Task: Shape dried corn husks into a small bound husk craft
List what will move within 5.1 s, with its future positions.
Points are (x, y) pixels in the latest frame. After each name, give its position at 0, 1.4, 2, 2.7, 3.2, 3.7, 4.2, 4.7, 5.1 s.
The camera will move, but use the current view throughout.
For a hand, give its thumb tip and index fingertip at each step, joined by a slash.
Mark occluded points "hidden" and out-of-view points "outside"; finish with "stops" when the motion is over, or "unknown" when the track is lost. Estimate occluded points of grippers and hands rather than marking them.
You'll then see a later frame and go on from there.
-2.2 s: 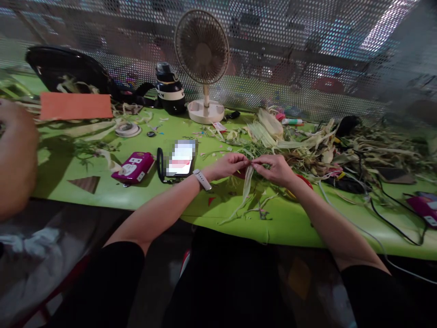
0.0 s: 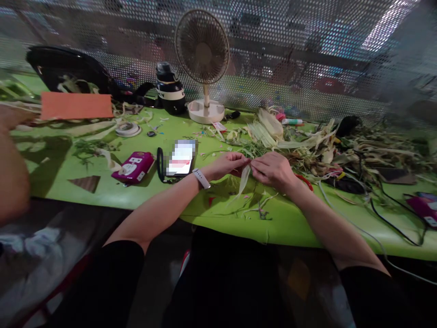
pale corn husk strip craft: (245, 173) (246, 175) (247, 172) (248, 164) (245, 167) (244, 166) (243, 171) (248, 165) (247, 163)
right hand: (253, 168)/(248, 168) (253, 168)/(249, 169) (255, 166)/(252, 168) (254, 165)/(251, 167) (254, 164)/(248, 163) (254, 164)/(245, 158) (252, 168)/(245, 163) (252, 164)/(247, 164) (256, 160)/(251, 160)

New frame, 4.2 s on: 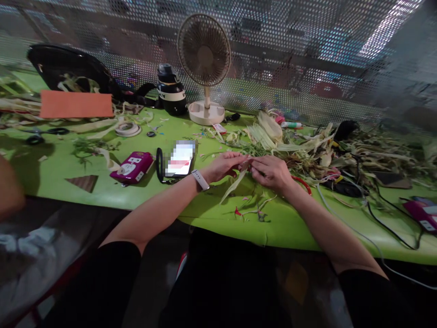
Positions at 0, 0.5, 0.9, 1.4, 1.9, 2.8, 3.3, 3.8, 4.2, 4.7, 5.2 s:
pale corn husk strip craft: (242, 173) (247, 166) (247, 164) (248, 164) (247, 166) (248, 163) (246, 163) (247, 162) (247, 159) stops
right hand: (252, 170)/(245, 165) (252, 166)/(246, 166) (256, 162)/(251, 162) (253, 161)/(249, 163) (250, 165)/(246, 167) (251, 165)/(246, 163) (249, 163)/(249, 150) (249, 163)/(249, 160) (249, 163)/(247, 160) (250, 167)/(243, 158) (256, 161)/(248, 158)

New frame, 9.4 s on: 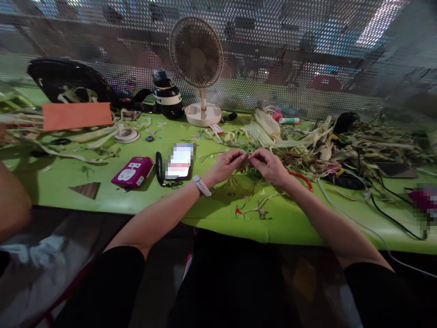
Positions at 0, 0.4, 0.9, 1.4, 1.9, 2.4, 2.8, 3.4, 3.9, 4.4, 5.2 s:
pale corn husk strip craft: (248, 159) (244, 162) (243, 168) (245, 169) (244, 169) (246, 166) (243, 170) (248, 162) (247, 163) (246, 160) (247, 158)
right hand: (247, 160)/(251, 162) (249, 158)/(252, 160) (249, 163)/(249, 165) (249, 161)/(247, 162) (250, 163)/(247, 165) (250, 163)/(246, 164) (249, 167)/(247, 170) (251, 163)/(249, 164) (249, 168)/(246, 164) (250, 163)/(244, 161) (248, 163)/(248, 160)

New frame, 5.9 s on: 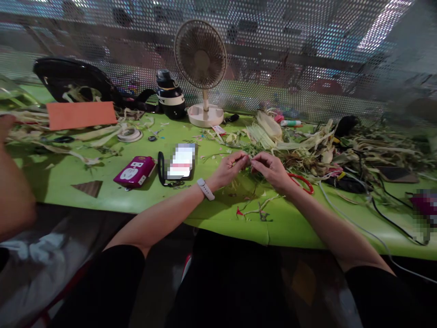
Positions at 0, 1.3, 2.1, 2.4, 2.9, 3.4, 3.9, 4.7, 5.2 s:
left hand: (250, 157)/(245, 167) (253, 161)/(246, 167) (256, 170)/(252, 173) (256, 171)/(252, 172) (253, 171)/(253, 172) (254, 168)/(248, 171) (253, 165)/(252, 165) (251, 160)/(253, 160) (253, 159)/(252, 165)
right hand: (251, 164)/(252, 166) (251, 163)/(256, 163) (250, 164)/(253, 164) (249, 164)/(252, 164) (250, 165)/(253, 165) (249, 162)/(250, 161) (251, 160)/(250, 162) (251, 167)/(244, 156) (252, 160)/(247, 158)

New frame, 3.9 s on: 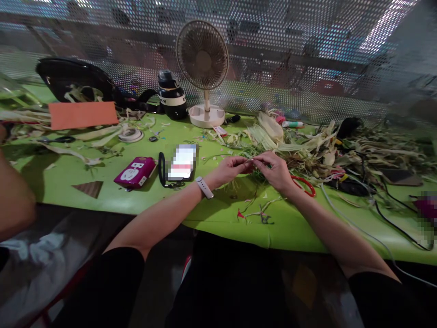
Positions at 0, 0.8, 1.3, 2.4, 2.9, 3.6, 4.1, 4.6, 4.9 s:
left hand: (254, 166)/(254, 167) (252, 162)/(255, 162) (255, 161)/(253, 167) (253, 158)/(251, 163) (254, 160)/(248, 167) (251, 157)/(249, 162) (252, 158)/(251, 164) (256, 166)/(253, 167) (256, 171)/(252, 167)

